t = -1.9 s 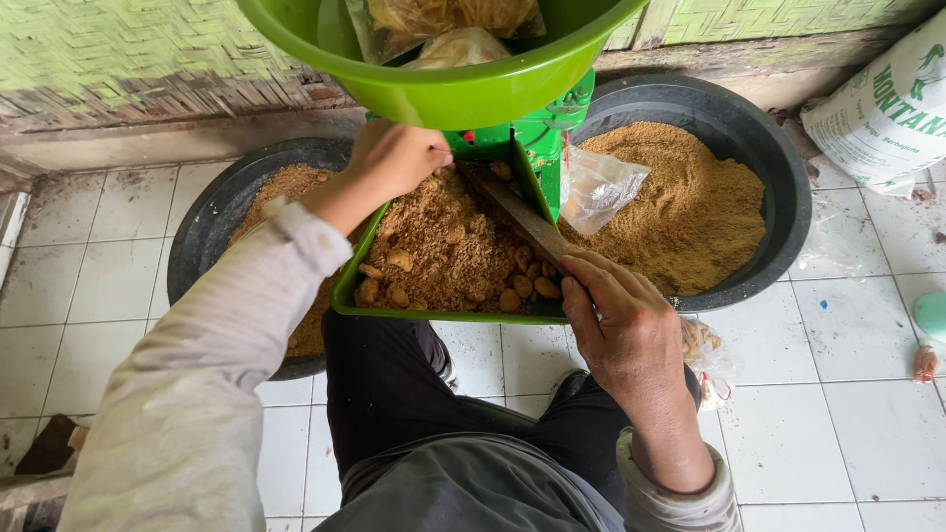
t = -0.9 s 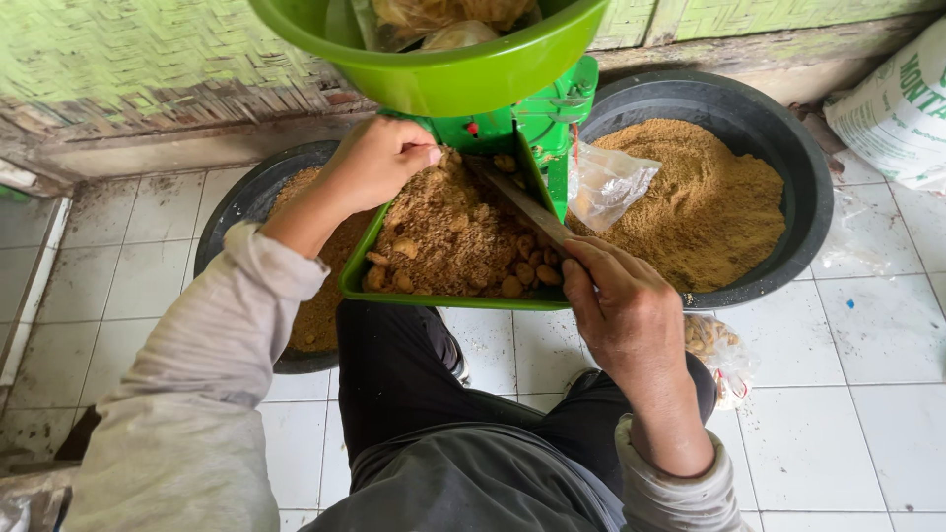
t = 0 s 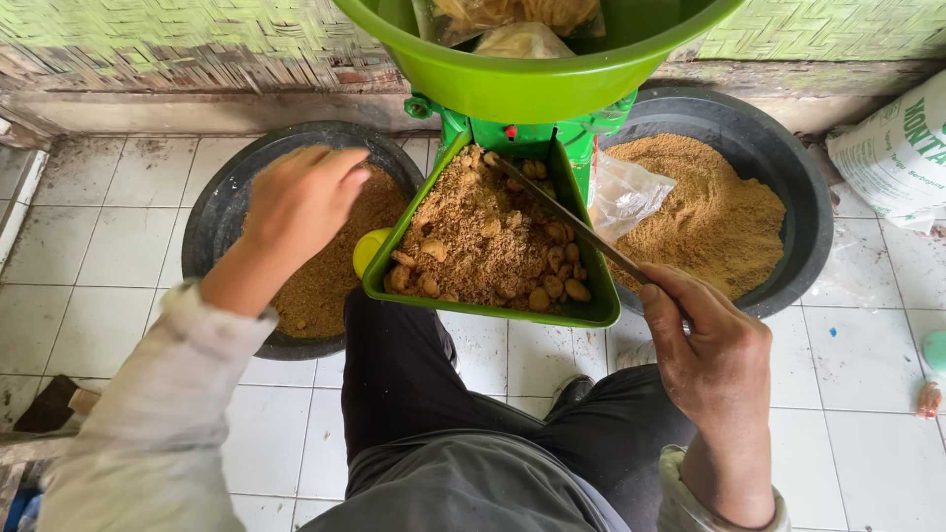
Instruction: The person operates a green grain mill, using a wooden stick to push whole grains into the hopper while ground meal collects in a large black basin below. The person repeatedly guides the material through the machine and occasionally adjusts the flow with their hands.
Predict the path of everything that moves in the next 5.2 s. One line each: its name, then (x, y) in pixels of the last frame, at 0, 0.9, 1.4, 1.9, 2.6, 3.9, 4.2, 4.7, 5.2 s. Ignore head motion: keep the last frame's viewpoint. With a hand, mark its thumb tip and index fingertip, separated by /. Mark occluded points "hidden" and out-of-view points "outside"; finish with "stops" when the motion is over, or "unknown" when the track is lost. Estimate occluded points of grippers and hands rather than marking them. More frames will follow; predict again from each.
flat wooden stick: (576, 225) (584, 215) (609, 257) (630, 286) (569, 239) (553, 212) (559, 221) (566, 243) (575, 256)
left hand: (362, 176)/(360, 157) (456, 198)/(454, 186) (444, 192)/(454, 191) (453, 233)/(456, 219) (475, 243)/(464, 205) (479, 248)/(468, 209) stops
right hand: (647, 288)/(652, 264) (642, 268)/(641, 244) (709, 339)/(710, 307) (719, 379)/(725, 346) (601, 320)/(608, 299) (564, 284)/(570, 259) (580, 298)/(588, 272) (607, 342)/(614, 317) (628, 348)/(634, 318)

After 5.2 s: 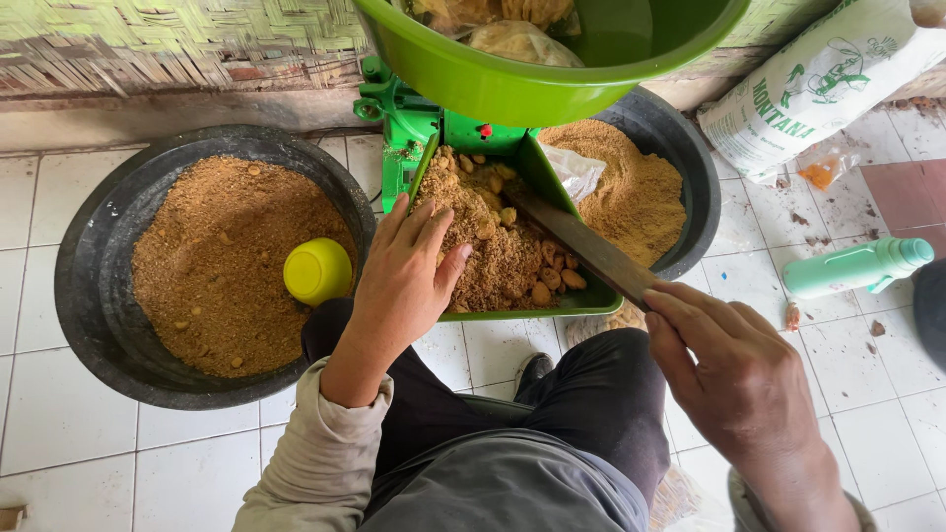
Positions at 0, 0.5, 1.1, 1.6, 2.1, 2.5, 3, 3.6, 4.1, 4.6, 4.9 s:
flat wooden stick: (584, 245) (562, 234) (544, 218) (540, 215) (524, 205) (537, 220) (642, 262) (613, 266) (581, 234) (552, 228) (543, 224)
right hand: (648, 321)/(649, 294) (614, 320)/(618, 296) (576, 292)/(582, 264) (564, 280)/(570, 255) (538, 268)/(537, 237) (560, 290)/(556, 259) (756, 339)/(749, 298) (692, 336)/(686, 306) (639, 306)/(629, 296) (594, 306)/(594, 273) (567, 297)/(567, 265)

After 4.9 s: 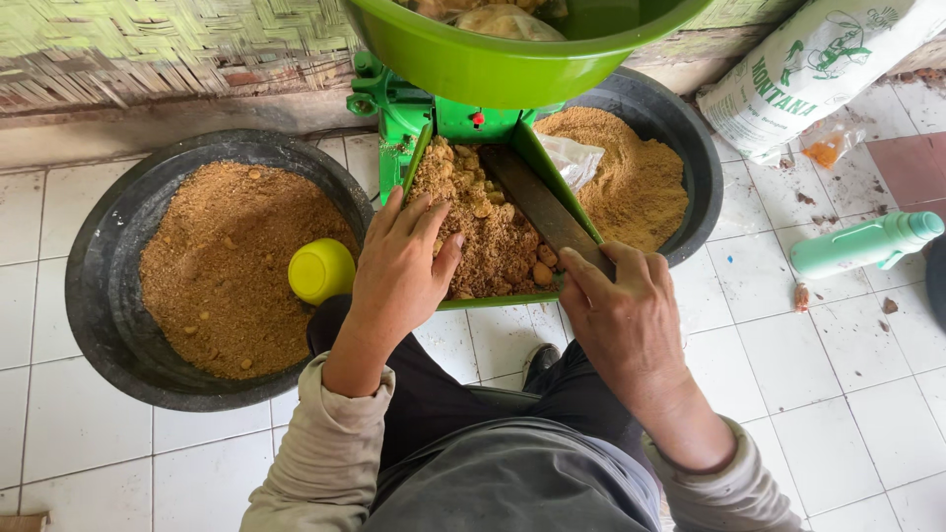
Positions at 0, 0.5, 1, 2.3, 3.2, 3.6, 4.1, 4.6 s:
flat wooden stick: (541, 208) (528, 198) (516, 190) (563, 220) (542, 214) (531, 200) (519, 191) (542, 201)
right hand: (569, 280)/(567, 249) (545, 266)/(550, 235) (529, 248)/(531, 219) (610, 287)/(602, 252) (571, 290)/(567, 254) (547, 265)/(548, 232) (535, 248)/(533, 218) (573, 264)/(569, 235)

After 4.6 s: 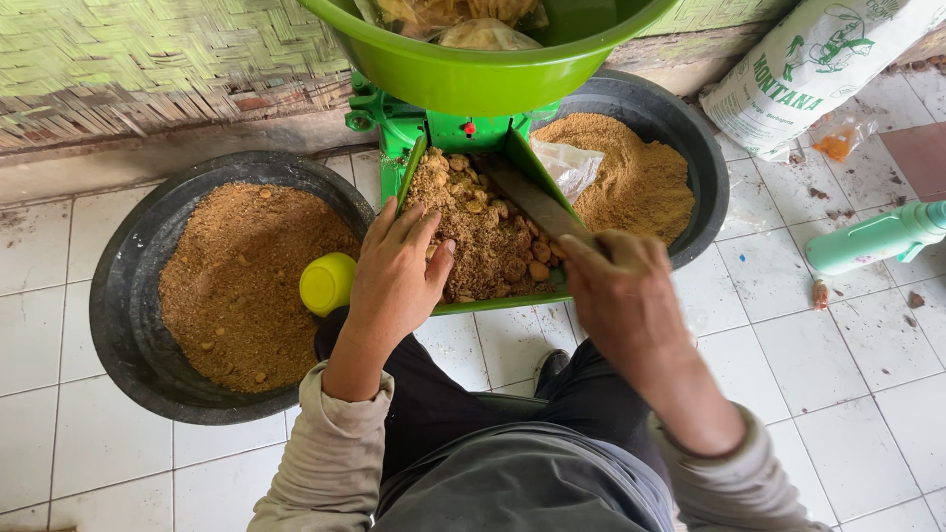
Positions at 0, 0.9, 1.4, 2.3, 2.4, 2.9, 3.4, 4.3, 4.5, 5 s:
flat wooden stick: (537, 204) (561, 221) (528, 202) (518, 196) (517, 196) (600, 225) (588, 237) (544, 218) (559, 225) (541, 213)
right hand: (570, 265)/(565, 236) (611, 290)/(604, 257) (553, 268)/(547, 237) (538, 258)/(536, 227) (535, 255)/(534, 226) (691, 300)/(677, 264) (645, 296)/(632, 260) (595, 291)/(588, 253) (595, 292)/(586, 255) (571, 281)/(564, 251)

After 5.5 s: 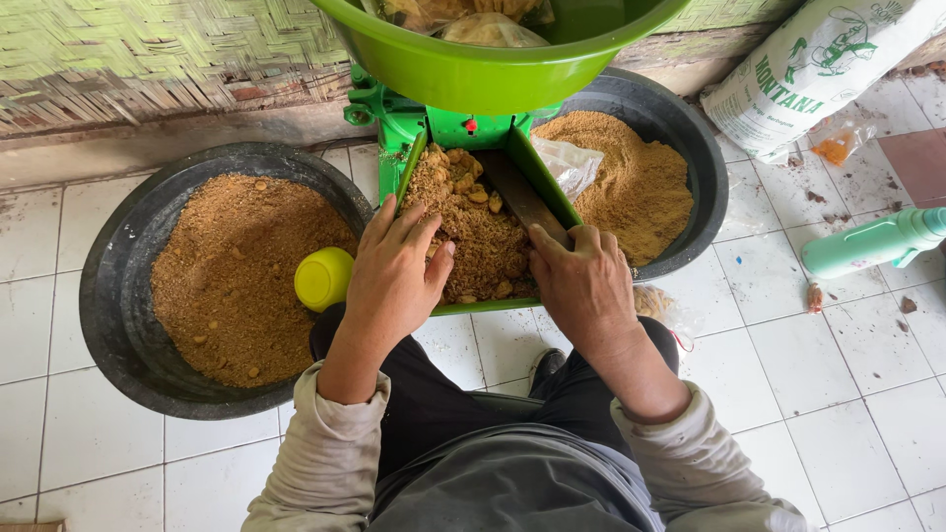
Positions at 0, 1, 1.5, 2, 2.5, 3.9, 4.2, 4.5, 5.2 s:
flat wooden stick: (520, 197) (562, 225) (564, 224) (528, 200) (530, 203) (533, 203) (522, 197) (521, 197) (635, 252)
right hand: (537, 258)/(536, 226) (621, 304)/(622, 273) (615, 289)/(616, 254) (555, 267)/(554, 234) (558, 267)/(558, 234) (560, 272)/(560, 245) (539, 259)/(542, 231) (537, 259)/(539, 229) (741, 310)/(748, 280)

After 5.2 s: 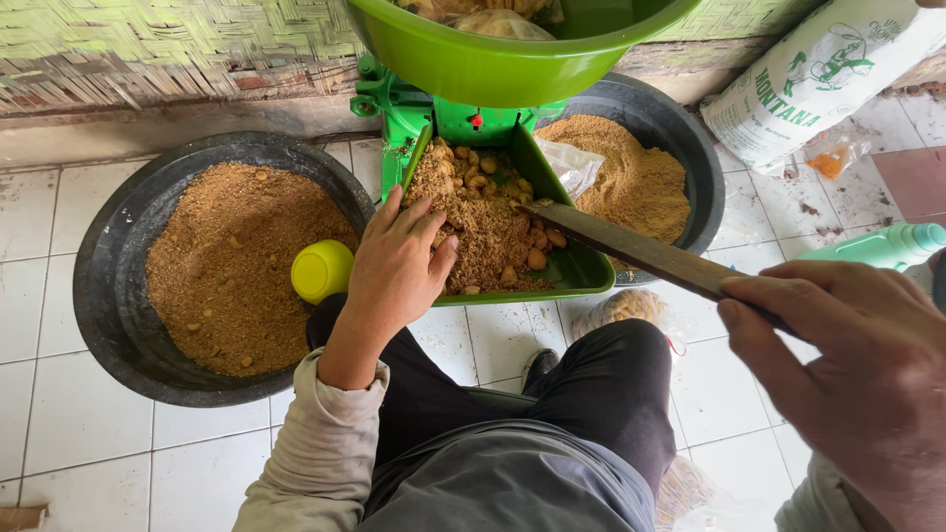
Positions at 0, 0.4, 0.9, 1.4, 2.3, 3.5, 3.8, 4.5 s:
flat wooden stick: (633, 250) (592, 232) (590, 228) (539, 207) (523, 193) (556, 216) (558, 222) (524, 196)
right hand: (733, 309)/(741, 279) (651, 297)/(652, 262) (658, 298)/(657, 266) (568, 279)/(570, 248) (541, 255)/(546, 227) (605, 283)/(605, 256) (599, 292)/(595, 263) (542, 256)/(543, 228)

